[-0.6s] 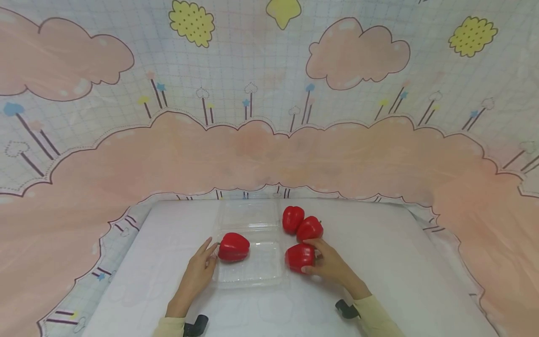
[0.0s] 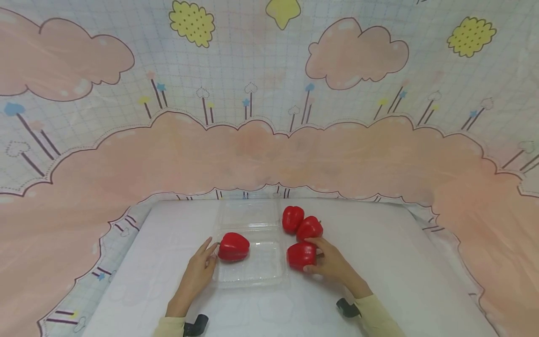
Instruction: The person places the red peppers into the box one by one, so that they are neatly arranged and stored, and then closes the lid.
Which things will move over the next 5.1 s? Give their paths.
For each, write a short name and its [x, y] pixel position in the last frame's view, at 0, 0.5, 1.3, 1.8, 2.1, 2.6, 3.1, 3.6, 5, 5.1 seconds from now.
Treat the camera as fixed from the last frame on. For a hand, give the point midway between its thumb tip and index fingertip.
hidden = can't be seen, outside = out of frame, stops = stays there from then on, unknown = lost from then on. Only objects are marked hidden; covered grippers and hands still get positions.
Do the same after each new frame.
red bell pepper: [302, 256] [305, 251] [305, 245] [302, 241] [300, 240] [297, 239] [291, 239] [286, 238] [273, 244] [272, 245]
right hand: [299, 254] [303, 250] [302, 244] [300, 241] [299, 240] [295, 239] [290, 238] [286, 238] [271, 243] [271, 243]

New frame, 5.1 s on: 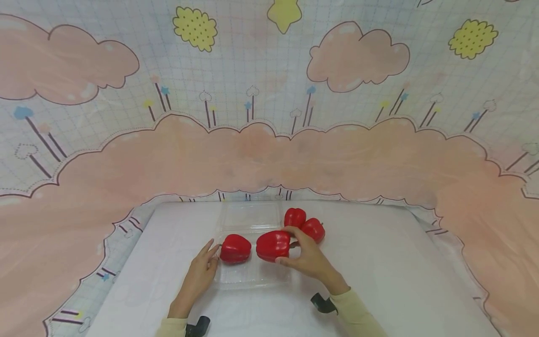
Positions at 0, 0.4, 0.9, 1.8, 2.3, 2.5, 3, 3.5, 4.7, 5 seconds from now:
red bell pepper: [274, 246] [270, 248] [264, 250] [254, 258] [249, 259] [247, 260] [244, 263] [242, 263] stops
right hand: [272, 245] [268, 246] [263, 249] [252, 255] [248, 256] [247, 257] [244, 259] [242, 260] [238, 262] [237, 263]

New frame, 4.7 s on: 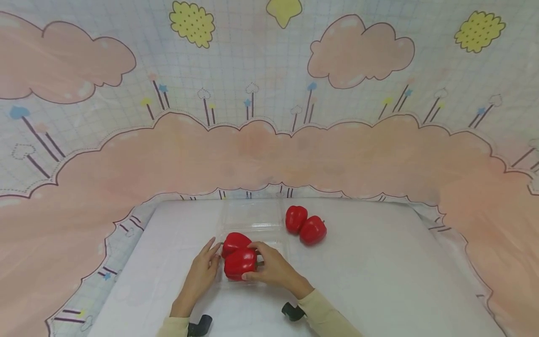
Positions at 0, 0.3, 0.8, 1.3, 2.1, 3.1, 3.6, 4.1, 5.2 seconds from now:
right hand: [239, 261] [238, 262] [236, 263] [237, 264] [238, 266] [238, 262] [246, 253] [255, 246] [286, 237]

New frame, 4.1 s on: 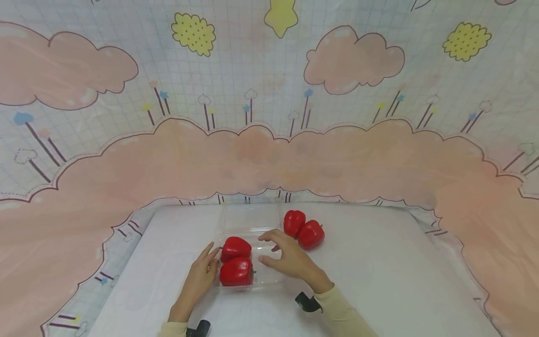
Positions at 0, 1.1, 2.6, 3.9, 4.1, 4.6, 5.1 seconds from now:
right hand: [253, 249] [285, 240] [309, 228] stops

